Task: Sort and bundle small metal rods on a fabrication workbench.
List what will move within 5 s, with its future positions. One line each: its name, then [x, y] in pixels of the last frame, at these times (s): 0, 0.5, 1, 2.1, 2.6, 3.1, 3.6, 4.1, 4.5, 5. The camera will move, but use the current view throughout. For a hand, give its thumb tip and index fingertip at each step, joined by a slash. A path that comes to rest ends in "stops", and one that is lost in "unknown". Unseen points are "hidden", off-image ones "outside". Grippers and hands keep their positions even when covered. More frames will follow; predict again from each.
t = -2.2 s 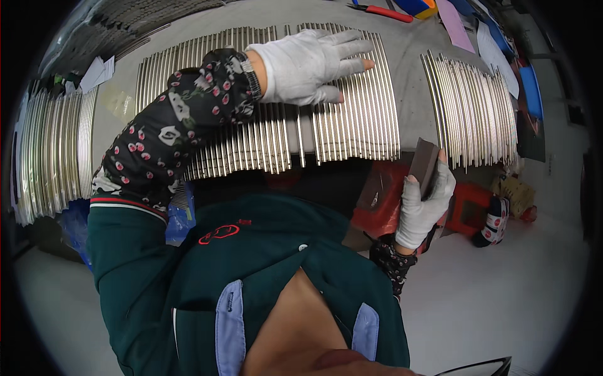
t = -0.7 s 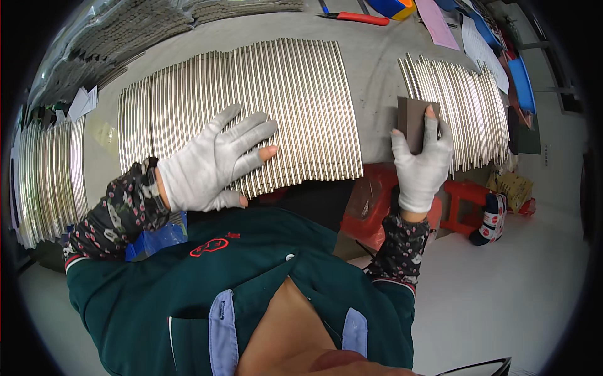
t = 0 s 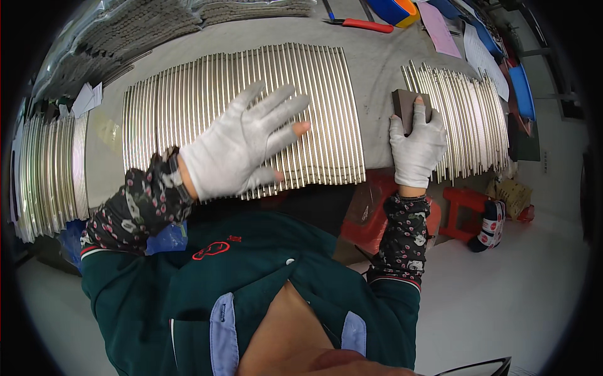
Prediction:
bunch of shiny metal rods: [245, 118] [263, 122] [253, 132] [231, 137] [224, 139] [217, 139] [213, 138] [207, 137] [199, 138] [192, 140]
left hand: [279, 180]/[307, 120] [334, 85]/[358, 65] [315, 93]/[336, 69] [126, 141]/[122, 107] stops
right hand: [395, 118]/[420, 99] [394, 115]/[419, 97] [392, 128]/[431, 106] [356, 183]/[355, 164] [340, 181]/[355, 158] [330, 178]/[352, 146] [308, 180]/[332, 138] [305, 177]/[318, 132] [293, 177]/[301, 131] [270, 185]/[268, 138]

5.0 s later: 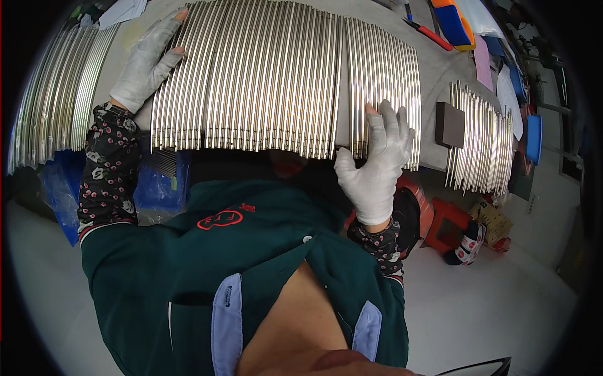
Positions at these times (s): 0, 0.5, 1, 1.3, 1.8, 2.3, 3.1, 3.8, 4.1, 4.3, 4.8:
bunch of shiny metal rods: [281, 78] [278, 78] [276, 76] [273, 78] [270, 76] [270, 77] [267, 75] [264, 72] [269, 64] [271, 63] [269, 58]
right hand: [345, 151]/[368, 107] [321, 145]/[336, 95] [321, 143]/[331, 92] [301, 142]/[302, 86] [297, 140]/[281, 129] [285, 140]/[268, 130] [261, 138]/[237, 122] [244, 132]/[218, 119] [237, 133]/[208, 120] [225, 130]/[199, 119] [197, 124]/[178, 118]

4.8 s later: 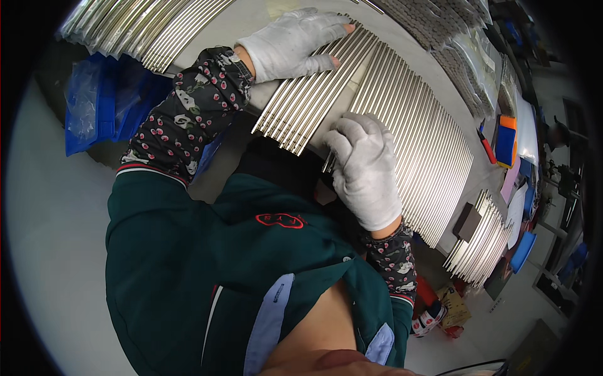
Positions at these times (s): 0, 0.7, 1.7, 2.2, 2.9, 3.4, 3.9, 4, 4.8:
bunch of shiny metal rods: [379, 113] [378, 116] [380, 111] [384, 115] [406, 156] [403, 146] stops
clear plastic bag: hidden hidden hidden hidden [565, 176] [544, 135] [541, 135] [543, 137] [555, 176]
left hand: [338, 61]/[351, 26] [331, 55]/[346, 24] [315, 31]/[337, 7] [231, 2]/[222, 1] [392, 103]/[415, 66] [409, 97]/[433, 64] [415, 90]/[430, 60] [414, 90]/[430, 60] [389, 96]/[408, 64]
right hand: [335, 150]/[324, 136] [313, 132]/[299, 114] [310, 156]/[300, 131] [408, 196]/[416, 186] [498, 202]/[503, 195] [529, 123]/[532, 129] [535, 119]/[532, 118] [538, 116]/[536, 115] unknown

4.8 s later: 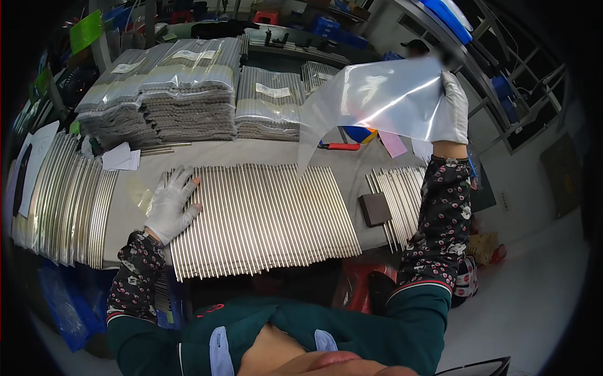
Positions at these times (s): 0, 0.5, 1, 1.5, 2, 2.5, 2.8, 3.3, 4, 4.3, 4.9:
bunch of shiny metal rods: [261, 218] [261, 218] [261, 218] [223, 226] [225, 240] [228, 237] [246, 228] [251, 229] stops
clear plastic bag: [377, 100] [342, 166] [309, 144] [312, 154] stops
right hand: [444, 68]/[435, 66] [379, 105]/[384, 92] [316, 117]/[332, 101] [211, 194]/[222, 166] [226, 223]/[239, 187] [260, 277]/[244, 284] [238, 282]/[224, 285] [288, 267]/[266, 267] [283, 289]/[261, 277] [278, 292]/[253, 280] [285, 297]/[253, 288]

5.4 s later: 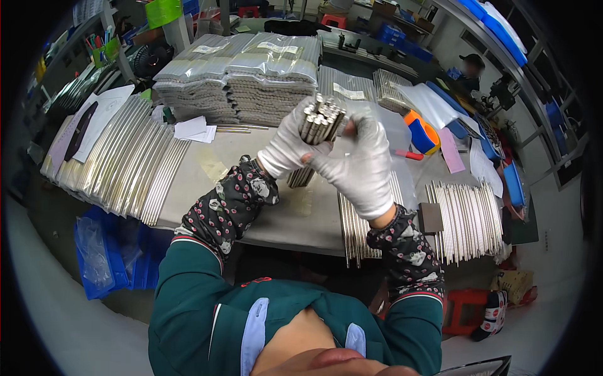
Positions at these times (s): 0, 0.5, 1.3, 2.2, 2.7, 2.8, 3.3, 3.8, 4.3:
bunch of shiny metal rods: [314, 139] [310, 157] [319, 160] [312, 173] stops
left hand: [331, 148]/[330, 107] [315, 190]/[328, 160] [350, 156]/[339, 112] [340, 163]/[337, 126] [333, 160]/[327, 126] [330, 158]/[326, 125] [324, 156]/[323, 125] stops
right hand: [302, 156]/[347, 124] [273, 164]/[296, 124] [336, 147]/[338, 112] [339, 145]/[348, 135] [324, 148]/[333, 124] [327, 144]/[336, 128] [325, 141]/[332, 126] [323, 140]/[329, 122] [320, 142]/[326, 124]

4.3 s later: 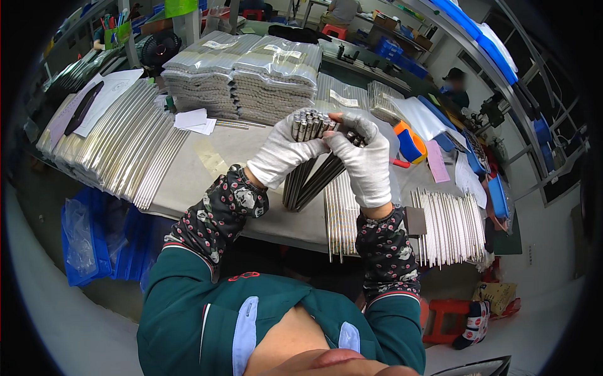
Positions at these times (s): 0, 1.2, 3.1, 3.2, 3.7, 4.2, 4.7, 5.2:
bunch of shiny metal rods: [313, 160] [312, 162] [305, 163] [306, 165] [304, 170] [316, 166] stops
single shiny metal rod: hidden hidden hidden hidden [294, 145] [260, 199] [320, 217] [319, 209]
left hand: [327, 143]/[328, 122] [324, 141]/[326, 123] [318, 145]/[320, 125] [318, 146]/[324, 125] [318, 161]/[315, 130] [284, 223]/[278, 210] [326, 242]/[319, 233] [307, 247]/[326, 235]
right hand: [325, 134]/[331, 120] [325, 130]/[330, 113] [308, 135]/[311, 114] [307, 133]/[308, 118] [298, 142]/[300, 129] [304, 136]/[310, 124] stops

